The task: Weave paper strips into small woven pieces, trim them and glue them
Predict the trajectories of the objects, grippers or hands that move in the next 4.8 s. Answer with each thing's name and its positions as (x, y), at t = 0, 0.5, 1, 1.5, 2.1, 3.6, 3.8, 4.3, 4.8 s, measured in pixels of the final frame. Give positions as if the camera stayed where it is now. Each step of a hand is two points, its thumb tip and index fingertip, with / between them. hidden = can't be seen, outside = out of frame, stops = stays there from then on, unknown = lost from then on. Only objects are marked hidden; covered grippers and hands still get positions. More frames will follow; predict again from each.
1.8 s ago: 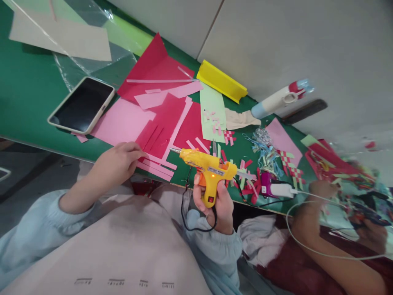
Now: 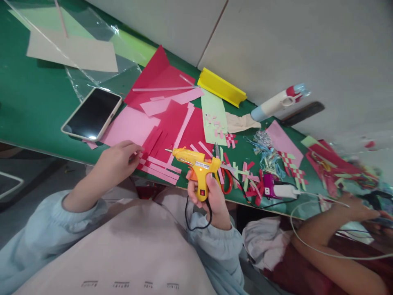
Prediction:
yellow hot glue gun: (199, 165) (201, 165) (210, 167) (200, 166) (168, 159) (163, 159) (163, 159) (163, 158) (182, 149)
woven red and pink paper strips: (149, 161) (151, 160) (151, 160) (147, 160) (143, 161) stops
left hand: (138, 154)/(141, 152) (151, 153)/(143, 149) (154, 146)/(142, 144) (142, 146)/(136, 149) (133, 156)/(128, 158) (131, 160)/(127, 162) stops
right hand: (210, 171)/(187, 178) (212, 172)/(190, 180) (222, 175)/(198, 182) (209, 172)/(188, 179) (172, 161)/(167, 176) (166, 161)/(165, 177) (166, 161)/(165, 176) (166, 160)/(166, 177) (190, 151)/(173, 166)

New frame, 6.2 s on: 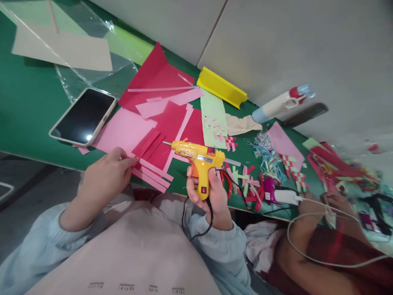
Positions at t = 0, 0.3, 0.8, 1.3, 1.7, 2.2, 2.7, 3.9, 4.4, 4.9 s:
yellow hot glue gun: (201, 159) (203, 161) (217, 164) (240, 168) (241, 165) (234, 166) (254, 181) stops
woven red and pink paper strips: (140, 165) (142, 163) (141, 163) (149, 165) (141, 163) stops
left hand: (129, 163)/(134, 162) (128, 161)/(135, 158) (128, 155)/(134, 156) (150, 162)/(157, 159) (176, 180)/(183, 175) (189, 181)/(203, 176) (195, 193)/(198, 192) (195, 207)/(188, 207) (201, 211)/(187, 209) (196, 210)/(186, 210)
right hand: (214, 165)/(189, 175) (215, 167)/(191, 177) (224, 173)/(203, 176) (235, 182)/(233, 179) (236, 176)/(245, 176) (230, 171)/(238, 174) (229, 209)/(222, 190) (213, 204)/(203, 207) (224, 204)/(214, 212) (208, 202)/(203, 210)

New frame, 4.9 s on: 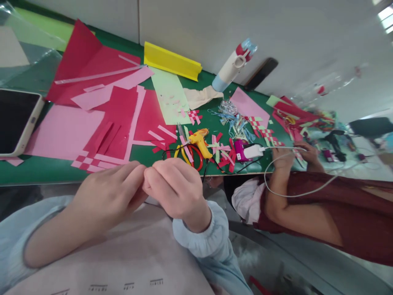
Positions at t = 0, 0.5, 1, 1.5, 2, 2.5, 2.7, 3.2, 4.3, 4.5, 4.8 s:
left hand: (143, 182)/(138, 186) (142, 183)/(135, 190) (139, 179)/(131, 190) (139, 180)/(132, 188) (140, 180)/(133, 187) (137, 180)/(132, 187) (138, 181)/(134, 188) (137, 181)/(131, 189) (136, 183)/(129, 190) (137, 184)/(131, 188) (138, 187)/(131, 193)
right hand: (150, 170)/(147, 179) (154, 169)/(148, 178) (155, 168)/(152, 184) (154, 170)/(152, 183) (151, 171)/(149, 182) (151, 169)/(150, 181) (150, 170)/(148, 182) (149, 171)/(148, 183) (143, 173)/(136, 177) (140, 178)/(134, 180) (141, 175)/(134, 182)

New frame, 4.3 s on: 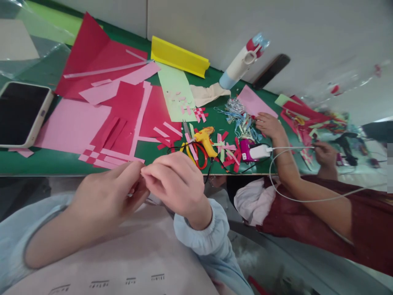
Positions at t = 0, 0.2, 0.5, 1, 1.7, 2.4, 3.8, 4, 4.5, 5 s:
woven red and pink paper strips: (101, 154) (101, 154) (101, 154) (101, 154) (101, 154) (96, 156) (103, 166) (104, 166) stops
left hand: (142, 179)/(135, 185) (144, 179)/(137, 183) (145, 182)/(137, 188) (141, 182)/(135, 189) (128, 183)/(113, 198) (78, 170)/(83, 158) (77, 176)/(85, 172) (75, 173)/(79, 171) (18, 165)/(19, 161) unknown
right hand: (149, 169)/(143, 173) (147, 174)/(141, 175) (148, 170)/(140, 178) (146, 172)/(141, 181) (144, 175)/(153, 181) (114, 173)/(115, 159) (127, 177)/(123, 171) stops

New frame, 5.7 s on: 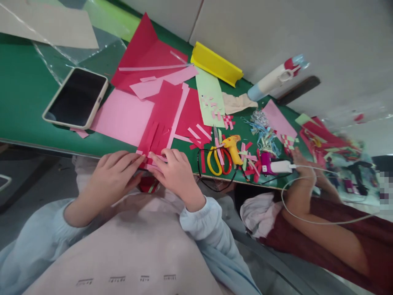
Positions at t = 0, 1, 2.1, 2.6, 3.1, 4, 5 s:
right hand: (149, 168)/(150, 153) (152, 174)/(152, 162) (154, 175)/(149, 164) (158, 170)/(156, 159) (156, 162)/(158, 153) (158, 166)/(160, 158) (160, 167)/(160, 156)

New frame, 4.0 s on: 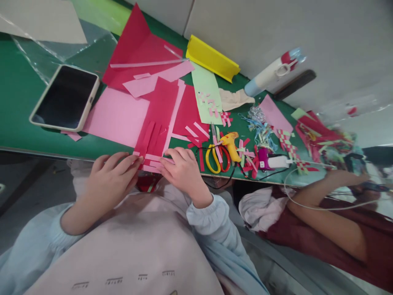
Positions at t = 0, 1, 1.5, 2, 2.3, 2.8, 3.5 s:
woven red and pink paper strips: (147, 160) (146, 159) (146, 160) (146, 160) (146, 160) (146, 160) (139, 163)
left hand: (135, 172)/(143, 161) (135, 172)/(145, 160) (136, 172)/(146, 159) (136, 172)/(147, 160) (136, 172)/(147, 160) (134, 172)/(146, 160) (124, 167)/(130, 164)
right hand: (156, 167)/(158, 159) (158, 168)/(158, 157) (151, 160)/(153, 156) (161, 162)/(161, 164) (167, 181)/(167, 185) (181, 186)/(181, 193) (191, 180)/(188, 179)

